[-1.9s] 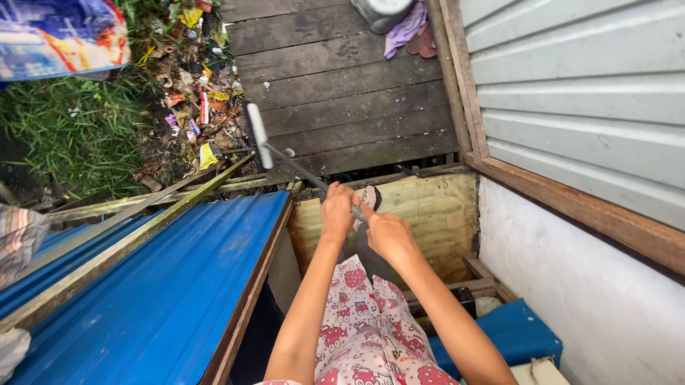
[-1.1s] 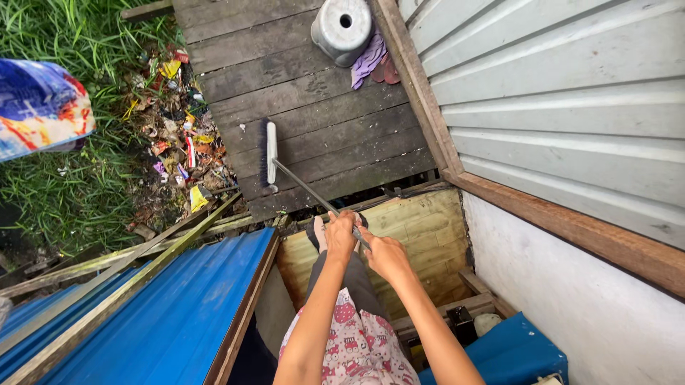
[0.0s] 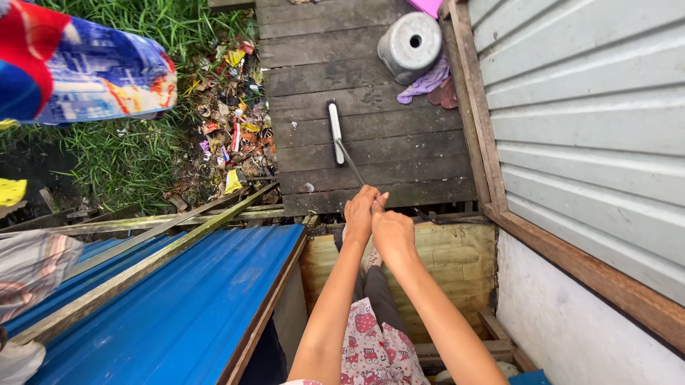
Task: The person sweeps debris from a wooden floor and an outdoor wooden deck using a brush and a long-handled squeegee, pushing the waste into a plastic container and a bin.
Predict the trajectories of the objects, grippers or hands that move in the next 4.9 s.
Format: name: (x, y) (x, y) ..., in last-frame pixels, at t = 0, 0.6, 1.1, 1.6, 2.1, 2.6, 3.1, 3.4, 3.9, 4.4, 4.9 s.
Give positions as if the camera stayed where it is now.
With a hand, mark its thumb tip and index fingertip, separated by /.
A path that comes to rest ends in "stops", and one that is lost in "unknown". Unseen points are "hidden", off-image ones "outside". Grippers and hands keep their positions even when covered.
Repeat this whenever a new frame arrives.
long-handled broom with white head: (351, 166) (288, 146) (298, 114) (299, 95) (288, 57) (260, 83) outside outside outside outside outside
left hand: (386, 195)/(377, 199) (314, 181)/(318, 178) (347, 127)/(337, 123) (347, 108)/(344, 108) (334, 71)/(331, 85) (320, 102)/(318, 106) (382, 3)/(378, 7) (335, 24)/(331, 27) outside outside (311, 20)/(309, 21)
right hand: (384, 219)/(386, 194) (326, 195)/(323, 185) (362, 148)/(347, 130) (350, 108)/(356, 110) (334, 98)/(322, 82) (331, 110)/(318, 89) (370, 0)/(377, 12) outside outside outside outside

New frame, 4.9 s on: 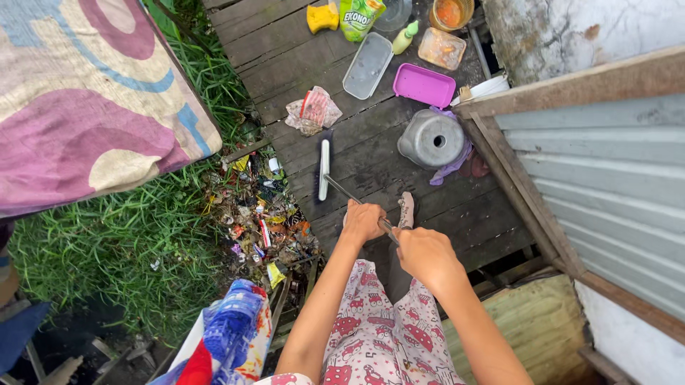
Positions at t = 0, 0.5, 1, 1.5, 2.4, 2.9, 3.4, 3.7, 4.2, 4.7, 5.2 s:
long-handled broom with white head: (344, 191) (371, 184) (313, 146) (278, 29) (318, 5) (288, 68) (317, 41) (343, 12) (338, 1) (341, 3) (353, 10)
clear rectangular plastic lid: (367, 65) (367, 65) (367, 65) (367, 65) (367, 65) (363, 70) (381, 86) (417, 85) (425, 80) stops
green dish soap pouch: (360, 16) (360, 16) (360, 16) (360, 16) (360, 16) (360, 16) (360, 16) (360, 16) (355, 15) (377, 19) (448, 45)
left hand: (385, 224)/(381, 222) (400, 216)/(398, 216) (337, 153)/(333, 150) outside/(266, 17) outside/(287, 6) (235, 51)/(233, 59) (286, 27)/(282, 43) outside/(311, 17) outside/(312, 10) outside/(311, 10) outside/(325, 19)
right hand: (400, 248)/(400, 237) (412, 236)/(414, 233) (363, 144)/(359, 142) (373, 119)/(370, 123) (370, 98)/(376, 97) (365, 94)/(370, 97) (384, 107)/(383, 106) (409, 105)/(408, 105) (373, 3)/outside (395, 15)/(394, 13) (463, 45)/(460, 45)

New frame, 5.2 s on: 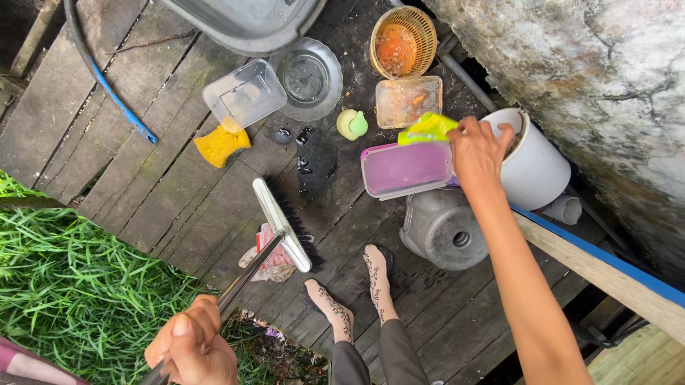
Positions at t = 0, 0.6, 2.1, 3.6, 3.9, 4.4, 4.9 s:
long-handled broom with white head: (249, 269) (230, 288) (182, 370) (283, 308) outside outside outside
green dish soap pouch: (428, 130) (440, 102) (443, 91) stops
white and red rag: (270, 257) (270, 257) (277, 271) hidden (448, 234) stops
left hand: (181, 317)/(202, 352) (140, 358)/outside outside (312, 304)/(305, 297) outside outside outside
right hand: (459, 143)/(452, 141) (467, 108)/(469, 91) (313, 280)/(312, 270) unknown

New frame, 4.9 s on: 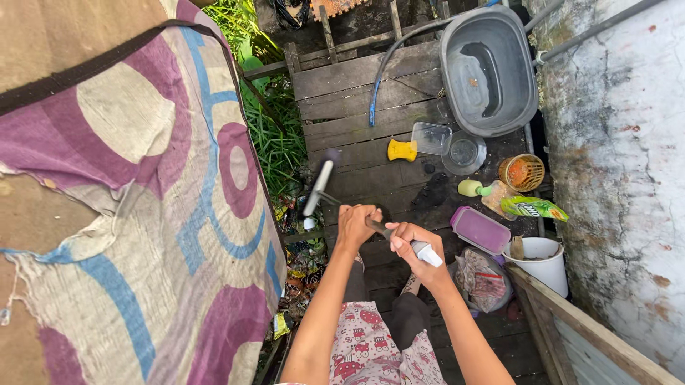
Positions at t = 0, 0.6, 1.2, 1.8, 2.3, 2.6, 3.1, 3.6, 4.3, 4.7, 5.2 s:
long-handled broom with white head: (351, 212) (342, 141) (366, 44) (382, 19) (385, 4) (349, 22) (366, 0) outside outside outside (396, 17)
left hand: (381, 209)/(370, 221) (376, 152)/(363, 161) (403, 75)/(394, 83) (412, 61)/(400, 65) (420, 51)/(405, 61) (389, 62)/(385, 67) (400, 36)/(386, 46) (407, 28)/(389, 42) (437, 49)/(422, 52) (454, 41)/(432, 51) (438, 56)/(426, 64)
right hand: (394, 239)/(403, 252) (386, 151)/(382, 168) (422, 11)/(419, 34) outside/(422, 15) outside outside/(421, 10) outside outside outside/(471, 2) outside outside/(501, 20)

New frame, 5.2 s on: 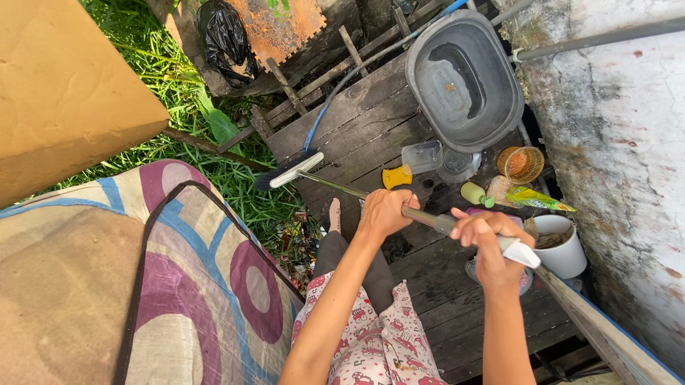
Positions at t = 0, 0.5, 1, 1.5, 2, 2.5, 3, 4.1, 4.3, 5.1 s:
long-handled broom with white head: (366, 197) (377, 176) (400, 156) (382, 185) (372, 212) (391, 215) (425, 192) (459, 190) (463, 196) outside
left hand: (417, 198)/(407, 207) (424, 185)/(416, 188) (446, 168)/(428, 179) (432, 187)/(415, 201) (420, 228)/(405, 233) (421, 238)/(414, 237) (452, 211)/(434, 215) (484, 213)/(465, 217) (476, 217)/(465, 215) outside
right hand: (483, 221)/(478, 240) (478, 199)/(475, 219) (484, 209)/(480, 232) (502, 238)/(497, 258) (486, 267)/(476, 284) (466, 264)/(459, 282) (479, 256)/(473, 274) (562, 263)/(552, 283) (554, 242)/(541, 260) outside

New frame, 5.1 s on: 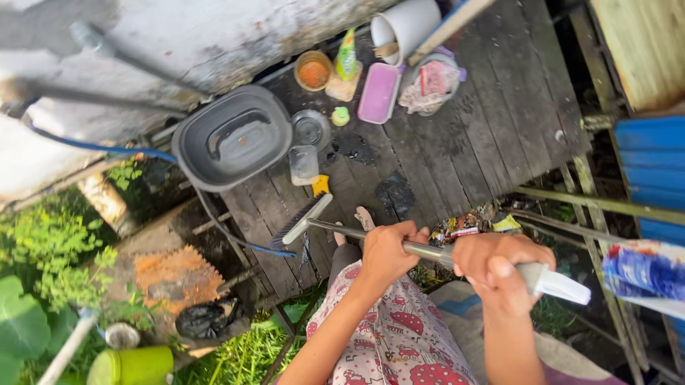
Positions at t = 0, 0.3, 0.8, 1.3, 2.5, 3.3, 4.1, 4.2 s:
long-handled broom with white head: (369, 236) (469, 225) (530, 183) (567, 206) (633, 195) (673, 153) outside outside
left hand: (422, 231)/(406, 243) (507, 261)/(484, 254) (524, 210)/(509, 208) (539, 229)/(546, 228) (610, 207)/(620, 209) (645, 159)/(653, 158) (677, 148)/outside outside
right hand: (496, 261)/(495, 280) (590, 306)/(576, 319) (548, 237)/(548, 245) (554, 235)/(561, 240) (619, 211)/(624, 212) (626, 133)/(629, 134) outside outside

